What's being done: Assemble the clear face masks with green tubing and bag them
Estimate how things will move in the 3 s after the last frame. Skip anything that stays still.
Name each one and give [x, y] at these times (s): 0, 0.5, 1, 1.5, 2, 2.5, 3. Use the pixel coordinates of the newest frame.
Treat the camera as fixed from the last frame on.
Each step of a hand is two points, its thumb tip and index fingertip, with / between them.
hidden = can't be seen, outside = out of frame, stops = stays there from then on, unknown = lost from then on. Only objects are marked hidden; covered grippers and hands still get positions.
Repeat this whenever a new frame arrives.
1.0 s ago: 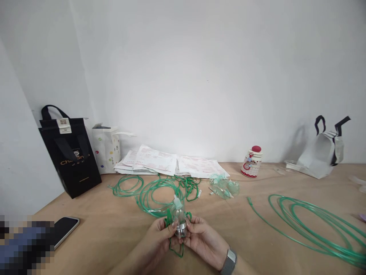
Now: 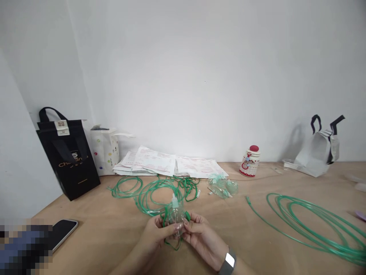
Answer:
left hand: [181, 225]/[182, 220] [178, 224]/[176, 221] [172, 210]/[179, 218] [175, 217]/[175, 222] [176, 218]/[179, 220] [173, 214]/[176, 217] [173, 215]/[174, 217]

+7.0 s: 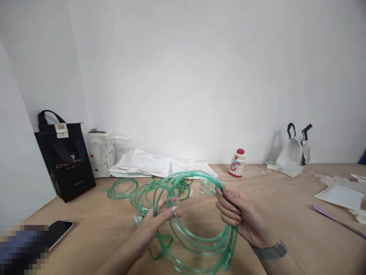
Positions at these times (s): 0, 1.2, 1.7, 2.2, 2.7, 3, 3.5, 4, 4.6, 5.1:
coiled green tubing: [193, 223] [152, 194] [168, 199] [203, 191] [176, 200] [178, 208] [186, 218] [195, 232] [191, 224] [181, 222]
coiled green tubing: [199, 216] [284, 177] [259, 220] stops
left hand: [171, 204]/[176, 200] [119, 170]/[125, 182] [144, 177]/[148, 192] [149, 174]/[151, 193] [148, 182]/[149, 191] [151, 187]/[153, 194] [155, 196]/[165, 216] [180, 215]/[183, 238] [170, 205]/[176, 215] [167, 202]/[173, 213]
right hand: [221, 187]/[222, 198] [293, 177]/[288, 182] [227, 236]/[221, 240] unknown

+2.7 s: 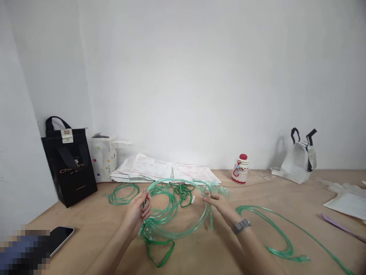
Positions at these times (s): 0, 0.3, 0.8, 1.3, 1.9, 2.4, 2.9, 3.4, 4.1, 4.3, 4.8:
coiled green tubing: [177, 208] [178, 218] [183, 233] [195, 250] [191, 243] [180, 241] [183, 241] [175, 235] [181, 241] [183, 244] [192, 231]
left hand: [150, 188]/[150, 197] [153, 193]/[154, 200] [156, 202]/[166, 224] [182, 223]/[185, 248] [172, 211]/[177, 222] [169, 209]/[175, 220] [168, 206]/[175, 218] [164, 202]/[169, 213] [173, 213]/[169, 229] [175, 214]/[180, 228] [169, 205]/[176, 213]
right hand: [203, 195]/[206, 196] [203, 197]/[201, 197] [206, 199]/[203, 203] [183, 222]/[181, 230] [196, 204]/[192, 213] [200, 206]/[194, 207] [193, 213]/[190, 216] [218, 190]/[214, 193] [198, 214]/[192, 195] [185, 224]/[184, 224] [207, 194]/[205, 205]

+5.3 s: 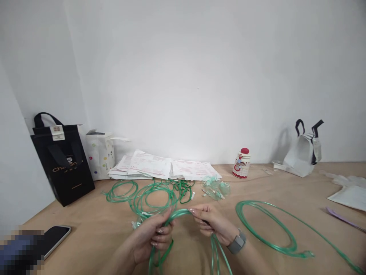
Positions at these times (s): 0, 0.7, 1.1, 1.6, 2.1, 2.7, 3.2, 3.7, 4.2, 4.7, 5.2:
clear face mask with green strap: [139, 223] [139, 223] [139, 223] [139, 223] [139, 223] [139, 223] [139, 223] [139, 223] [153, 226] [163, 228] [154, 207]
coiled green tubing: [185, 241] [181, 216] [179, 215] [173, 211] [180, 210] [184, 213] [187, 216] [181, 206] [195, 204] stops
left hand: [169, 206]/[174, 221] [163, 203]/[167, 210] [153, 199]/[157, 219] [152, 204]/[156, 202] [160, 204]/[150, 222] [170, 212]/[165, 208] [193, 237]/[193, 238] [188, 234]/[189, 224] unknown
right hand: [193, 210]/[192, 214] [203, 195]/[202, 192] [203, 193]/[199, 201] [194, 202]/[197, 213] [200, 196]/[206, 211] [201, 196]/[208, 215] [204, 195]/[202, 204] [189, 211]/[186, 222] [193, 203]/[189, 212] [195, 201]/[190, 209] [197, 200]/[190, 206]

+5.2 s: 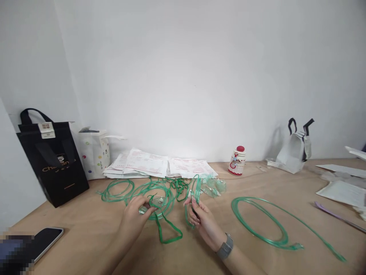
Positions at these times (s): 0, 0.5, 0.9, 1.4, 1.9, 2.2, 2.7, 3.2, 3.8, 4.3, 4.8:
clear face mask with green strap: [150, 206] [151, 207] [161, 212] [161, 210] [160, 207] [160, 213] [161, 211] [160, 212] [161, 212] [160, 211] [161, 214]
coiled green tubing: [193, 200] [190, 199] [181, 203] [177, 204] [176, 204] [176, 204] [175, 206] [174, 205] [175, 206] [176, 205] [173, 209]
left hand: [156, 206]/[152, 207] [144, 203]/[148, 197] [157, 202]/[157, 201] [157, 202]/[151, 203] [162, 208]/[158, 203] [159, 201]/[162, 206] [165, 209]/[162, 209] [162, 207]/[161, 214] [155, 204]/[160, 216] [162, 209]/[162, 214] [166, 211]/[164, 219]
right hand: [194, 198]/[187, 204] [189, 202]/[185, 217] [180, 215]/[174, 227] [178, 220]/[172, 237] [179, 219]/[174, 233] [178, 219]/[178, 228] [178, 220]/[173, 224] [178, 219]/[174, 223] [179, 219]/[176, 227] [179, 219]/[175, 225] [175, 225]/[175, 236]

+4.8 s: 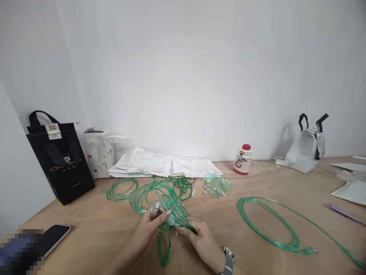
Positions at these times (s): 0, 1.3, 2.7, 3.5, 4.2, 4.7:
clear face mask with green strap: [162, 215] [166, 214] [219, 185] [195, 188] [200, 187] [204, 186]
coiled green tubing: [176, 209] [180, 201] [213, 190] [200, 206] [203, 203] [205, 201]
white pouch with clear front: [150, 162] [150, 162] [190, 151] [170, 239] [162, 208] [166, 231]
left hand: [169, 211]/[167, 219] [160, 197]/[164, 208] [173, 155]/[170, 151] [157, 219]/[148, 219] [138, 200]/[131, 182] [160, 222]/[151, 208]
right hand: [178, 225]/[179, 237] [181, 217]/[180, 223] [223, 184]/[220, 187] [203, 192]/[202, 201] unknown

